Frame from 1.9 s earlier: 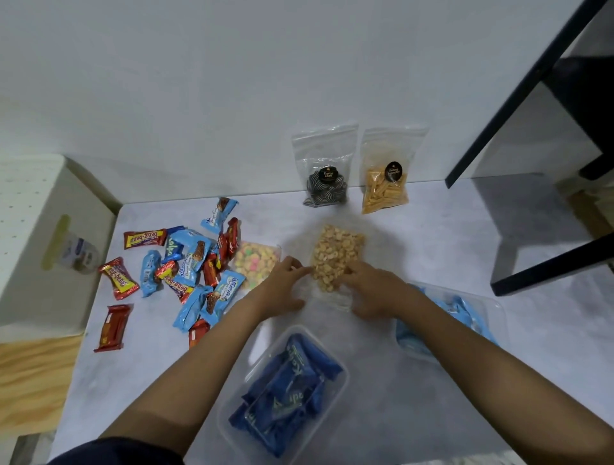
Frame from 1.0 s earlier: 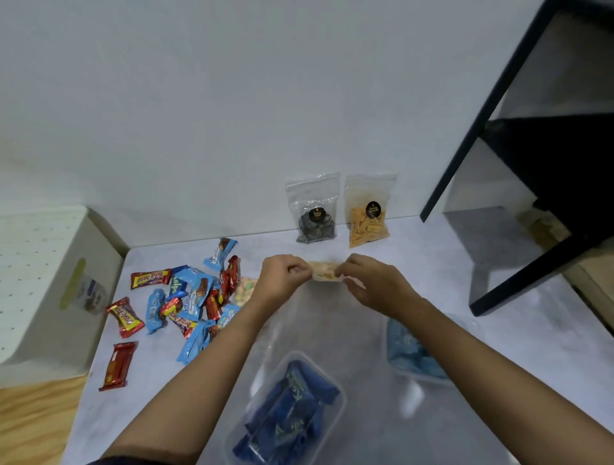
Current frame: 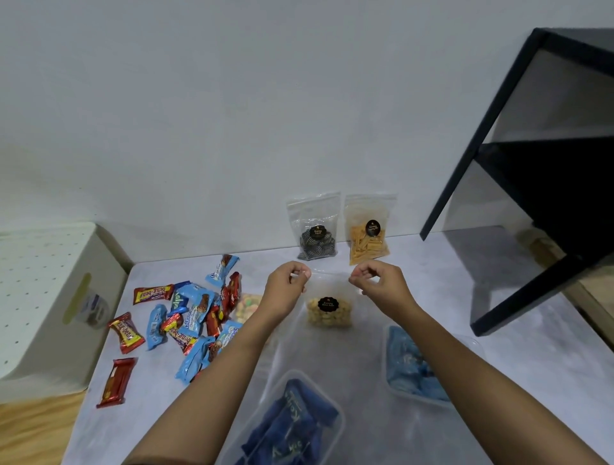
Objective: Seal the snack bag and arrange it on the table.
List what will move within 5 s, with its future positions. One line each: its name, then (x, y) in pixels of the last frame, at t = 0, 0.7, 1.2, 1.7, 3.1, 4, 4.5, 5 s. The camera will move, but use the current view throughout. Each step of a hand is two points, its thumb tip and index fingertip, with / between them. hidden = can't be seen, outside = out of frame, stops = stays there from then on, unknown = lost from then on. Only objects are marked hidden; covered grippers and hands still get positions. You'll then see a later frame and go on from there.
clear zip bag of pale yellow nuts: (329, 305) (332, 306) (333, 307) (333, 310) (333, 311) (340, 313) (338, 308) (336, 306)
left hand: (307, 271)/(309, 275) (312, 271)/(315, 276) (313, 276)/(317, 281) (317, 279)/(321, 282) (316, 281)/(319, 280) (331, 292)/(336, 298) (329, 287)/(335, 295) (328, 286)/(332, 293)
right hand: (351, 278)/(352, 280) (345, 281)/(347, 279) (329, 278)/(330, 281) (332, 274)/(328, 282) (343, 284)/(344, 284) (344, 294)/(341, 296) (345, 288)/(340, 292) (341, 284)/(338, 290)

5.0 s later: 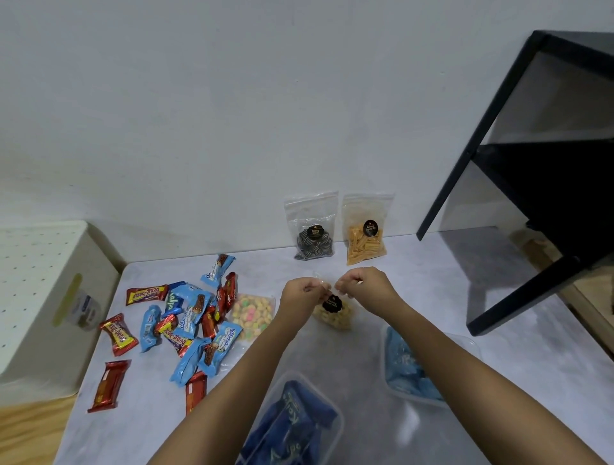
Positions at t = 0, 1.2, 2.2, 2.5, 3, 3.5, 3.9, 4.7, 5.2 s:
clear zip bag of pale yellow nuts: (334, 307) (335, 315) (337, 316) (335, 314) (337, 315) (339, 317) (338, 314) (338, 310) (328, 320)
left hand: (326, 287)/(330, 293) (323, 280)/(328, 285) (317, 284)/(321, 290) (318, 282)/(320, 288) (325, 287)/(328, 290) (329, 289)/(335, 292) (321, 284)/(323, 286) (332, 273)/(325, 290) (335, 284)/(340, 293)
right hand: (339, 284)/(336, 290) (342, 281)/(340, 285) (357, 290)/(359, 292) (353, 290)/(353, 290) (341, 290)/(340, 288) (339, 286)/(338, 289) (349, 287)/(353, 288) (353, 281)/(353, 285) (345, 288)/(343, 294)

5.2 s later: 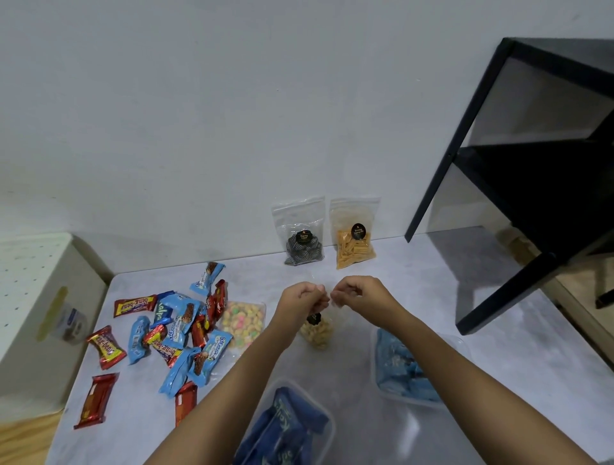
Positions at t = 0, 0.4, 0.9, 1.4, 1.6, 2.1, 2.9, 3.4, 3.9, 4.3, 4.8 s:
clear zip bag of pale yellow nuts: (318, 324) (317, 325) (320, 327) (321, 325) (319, 324) (321, 314) (318, 256) stops
clear zip bag of pastel snacks: (241, 325) (241, 325) (241, 325) (241, 325) (241, 325) (241, 325) (241, 325) (241, 325) (240, 325) (244, 311) (295, 335)
red wrapped candy bar: (185, 403) (185, 403) (185, 403) (185, 403) (185, 403) (185, 403) (185, 403) (201, 419) (186, 428) (171, 425) (171, 425)
left hand: (323, 288)/(328, 297) (316, 294)/(323, 300) (323, 298)/(331, 303) (319, 298)/(327, 303) (316, 298)/(325, 305) (322, 280)/(328, 287) (285, 242)/(284, 237) (213, 407)/(220, 376) (212, 375)/(218, 362) (223, 332)/(225, 330) (288, 298)/(290, 298)
right hand: (332, 292)/(331, 298) (336, 296)/(331, 303) (329, 292)/(326, 295) (329, 292)/(323, 299) (325, 292)/(320, 298) (327, 297)/(334, 279) (331, 222)/(337, 216) (251, 378)/(250, 346) (246, 373)/(242, 354) (255, 322)/(258, 319) (317, 321)/(315, 318)

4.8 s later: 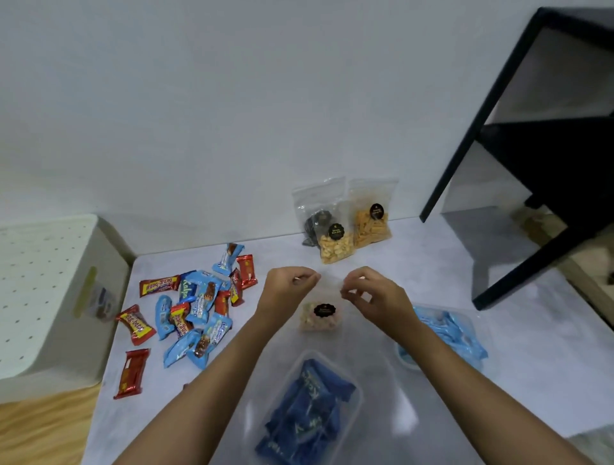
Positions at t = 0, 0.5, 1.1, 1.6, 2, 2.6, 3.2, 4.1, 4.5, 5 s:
clear zip bag of pastel snacks: (321, 311) (333, 309) (332, 306) (338, 304) (339, 306) (336, 305) (334, 308) (337, 308) (338, 310) (337, 300)
left hand: (316, 275)/(317, 274) (325, 281)/(329, 280) (320, 268)/(324, 272) (321, 274)/(325, 274) (322, 275)/(327, 276) (320, 275)/(324, 275) (326, 275)/(330, 274) (329, 278)/(335, 278) (324, 283)/(326, 283) (328, 265)/(335, 277)
right hand: (344, 296)/(342, 293) (359, 277)/(362, 264) (346, 271)/(349, 271) (346, 266)/(345, 268) (338, 269)/(337, 272) (361, 269)/(362, 271) (347, 276)/(349, 275) (340, 274)/(339, 275) (355, 276)/(354, 273) (357, 272)/(356, 271)

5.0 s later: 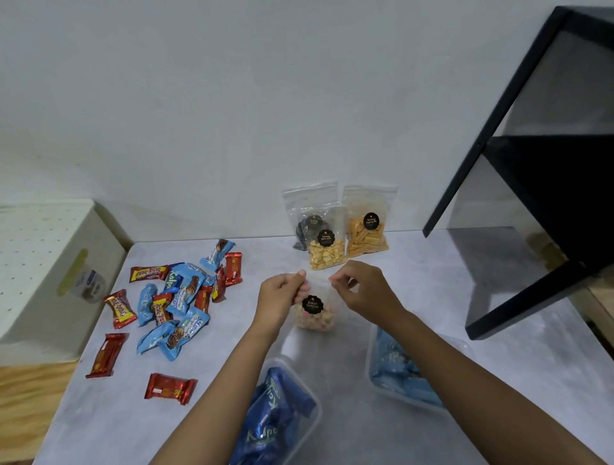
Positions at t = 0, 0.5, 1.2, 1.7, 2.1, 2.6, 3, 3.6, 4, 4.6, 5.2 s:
clear zip bag of pastel snacks: (315, 310) (307, 314) (306, 313) (325, 305) (330, 304) (329, 307) (327, 306) (325, 307) (326, 309) (326, 309) (320, 308)
left hand: (304, 273)/(309, 286) (307, 282)/(313, 287) (306, 277)/(314, 282) (317, 274)/(318, 276) (320, 273)/(323, 276) (313, 276)/(314, 279) (306, 273)/(310, 280) (314, 277)/(318, 280) (316, 278)/(320, 281) (316, 275)/(319, 274) (313, 275)/(314, 270)
right hand: (334, 283)/(333, 282) (327, 281)/(325, 287) (316, 293)/(320, 286) (332, 277)/(333, 281) (332, 277)/(332, 278) (335, 275)/(334, 281) (348, 276)/(347, 280) (330, 273)/(334, 276) (326, 276)/(329, 278) (337, 278)/(333, 275) (342, 279)/(346, 277)

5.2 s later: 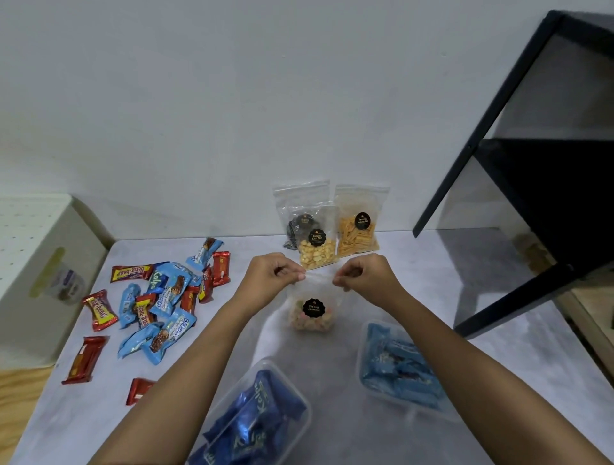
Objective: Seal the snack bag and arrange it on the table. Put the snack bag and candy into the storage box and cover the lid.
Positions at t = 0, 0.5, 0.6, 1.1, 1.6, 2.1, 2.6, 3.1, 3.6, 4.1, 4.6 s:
clear zip bag of pastel snacks: (312, 310) (314, 315) (311, 317) (309, 314) (310, 312) (341, 284) (356, 252) (295, 273) hidden hidden hidden
white perforated storage box lid: (21, 243) (21, 243) (21, 243) (21, 243) (21, 243) (21, 243) (21, 243) (21, 243) (21, 243) outside outside
left hand: (304, 276)/(305, 271) (311, 270)/(313, 284) (309, 274)/(313, 284) (307, 280)/(314, 283) (311, 278)/(317, 282) (332, 259)/(325, 236) (341, 238)/(330, 214) (154, 257)/(132, 201) outside outside outside
right hand: (333, 280)/(337, 278) (333, 285)/(335, 283) (328, 288)/(333, 286) (324, 277)/(323, 285) (327, 274)/(328, 281) (365, 257)/(364, 254) (376, 222)/(380, 215) (213, 259)/(246, 233) outside outside outside

